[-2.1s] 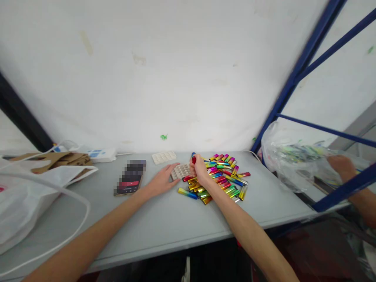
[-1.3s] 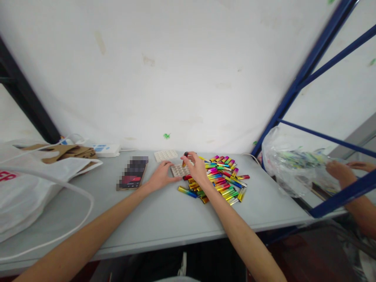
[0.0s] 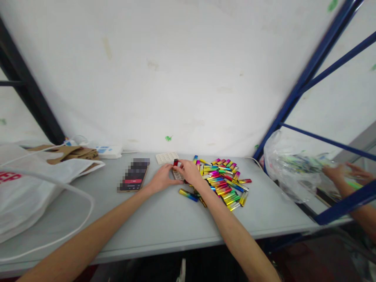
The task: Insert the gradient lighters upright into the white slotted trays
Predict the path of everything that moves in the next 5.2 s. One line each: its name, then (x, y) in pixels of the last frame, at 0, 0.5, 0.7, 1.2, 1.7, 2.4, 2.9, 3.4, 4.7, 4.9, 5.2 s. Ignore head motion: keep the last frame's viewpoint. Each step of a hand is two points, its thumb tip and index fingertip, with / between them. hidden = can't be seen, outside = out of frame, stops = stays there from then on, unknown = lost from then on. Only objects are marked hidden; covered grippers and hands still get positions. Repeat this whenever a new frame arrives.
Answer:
white slotted tray: (178, 175) (184, 172) (182, 171) (172, 163) (171, 176) (190, 178) (190, 178) (189, 178) (188, 178) stops
red-gold gradient lighter: (176, 164) (175, 164) (171, 163) (161, 152) (163, 162) (183, 167) (183, 167) (183, 167) (183, 167) (183, 167) hidden
blue-gold gradient lighter: (189, 195) (189, 195) (188, 193) (189, 187) (202, 162) (196, 161) (198, 163) (199, 164) (188, 168) (188, 169) (184, 169)
left hand: (183, 181)/(178, 170) (181, 181)/(177, 170) (178, 179)/(174, 169) (168, 169)/(165, 161) (165, 179)/(163, 170) (187, 185)/(185, 172) stops
right hand: (174, 166)/(176, 164) (193, 201)/(191, 195) (192, 196)/(191, 193) (193, 192)/(193, 189) (205, 156)/(204, 157) (196, 151)/(195, 164) unknown

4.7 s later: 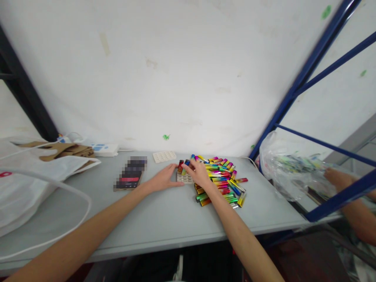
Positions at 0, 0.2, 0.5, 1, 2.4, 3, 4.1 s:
silver-gold gradient lighter: hidden hidden hidden hidden (202, 155) (194, 162) (187, 169)
right hand: (181, 165)/(189, 171) (179, 169)/(184, 172) (178, 172)/(183, 173) (189, 164)/(190, 160) (201, 153)/(203, 150) (191, 156)/(192, 165) (183, 164)/(186, 170)

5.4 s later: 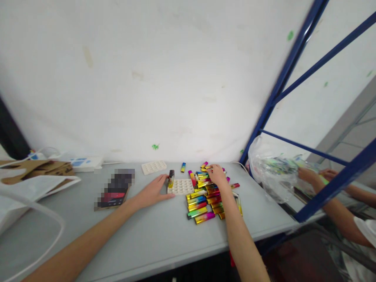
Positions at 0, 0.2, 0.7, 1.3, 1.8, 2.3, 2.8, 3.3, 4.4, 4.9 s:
purple-gold gradient lighter: hidden hidden (203, 159) (189, 172) (190, 172) (179, 179) (173, 184) stops
red-gold gradient lighter: hidden hidden hidden hidden hidden hidden hidden hidden (201, 162) (195, 168)
right hand: (210, 169)/(210, 168) (209, 163)/(210, 163) (201, 160)/(202, 162) (182, 166)/(186, 178) (183, 169)/(186, 178) (176, 178)/(179, 184) (171, 186)/(174, 183) (206, 163)/(207, 164) (200, 154)/(201, 158) unknown

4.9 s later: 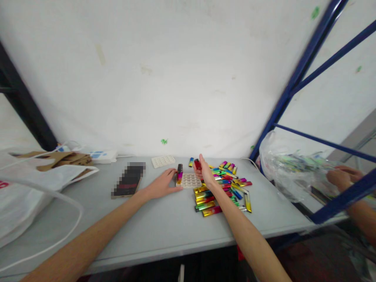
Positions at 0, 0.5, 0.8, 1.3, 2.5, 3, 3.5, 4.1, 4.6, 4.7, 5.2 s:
red-gold gradient lighter: (203, 162) (197, 168) (189, 168) (180, 179) stops
blue-gold gradient lighter: hidden hidden hidden hidden hidden hidden hidden (205, 168) (205, 166) (202, 167) (199, 164)
left hand: (183, 188)/(180, 174) (183, 188)/(181, 174) (183, 188)/(181, 175) (183, 188)/(182, 175) (177, 186)/(169, 166) (170, 185)/(162, 167) (177, 188)/(170, 169) (182, 188)/(178, 174) stops

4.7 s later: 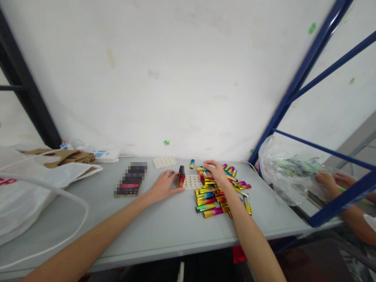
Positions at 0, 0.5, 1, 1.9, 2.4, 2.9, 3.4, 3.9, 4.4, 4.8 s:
blue-gold gradient lighter: (203, 168) (200, 166) (201, 167) (190, 172) (184, 173) stops
right hand: (204, 164)/(204, 164) (200, 164)/(201, 164) (195, 163)/(197, 171) (187, 169)/(193, 176) (184, 177)/(185, 177) (203, 169)/(201, 167) (207, 171)/(207, 170) (202, 160)/(199, 165) (198, 170)/(198, 158) (195, 170)/(198, 169)

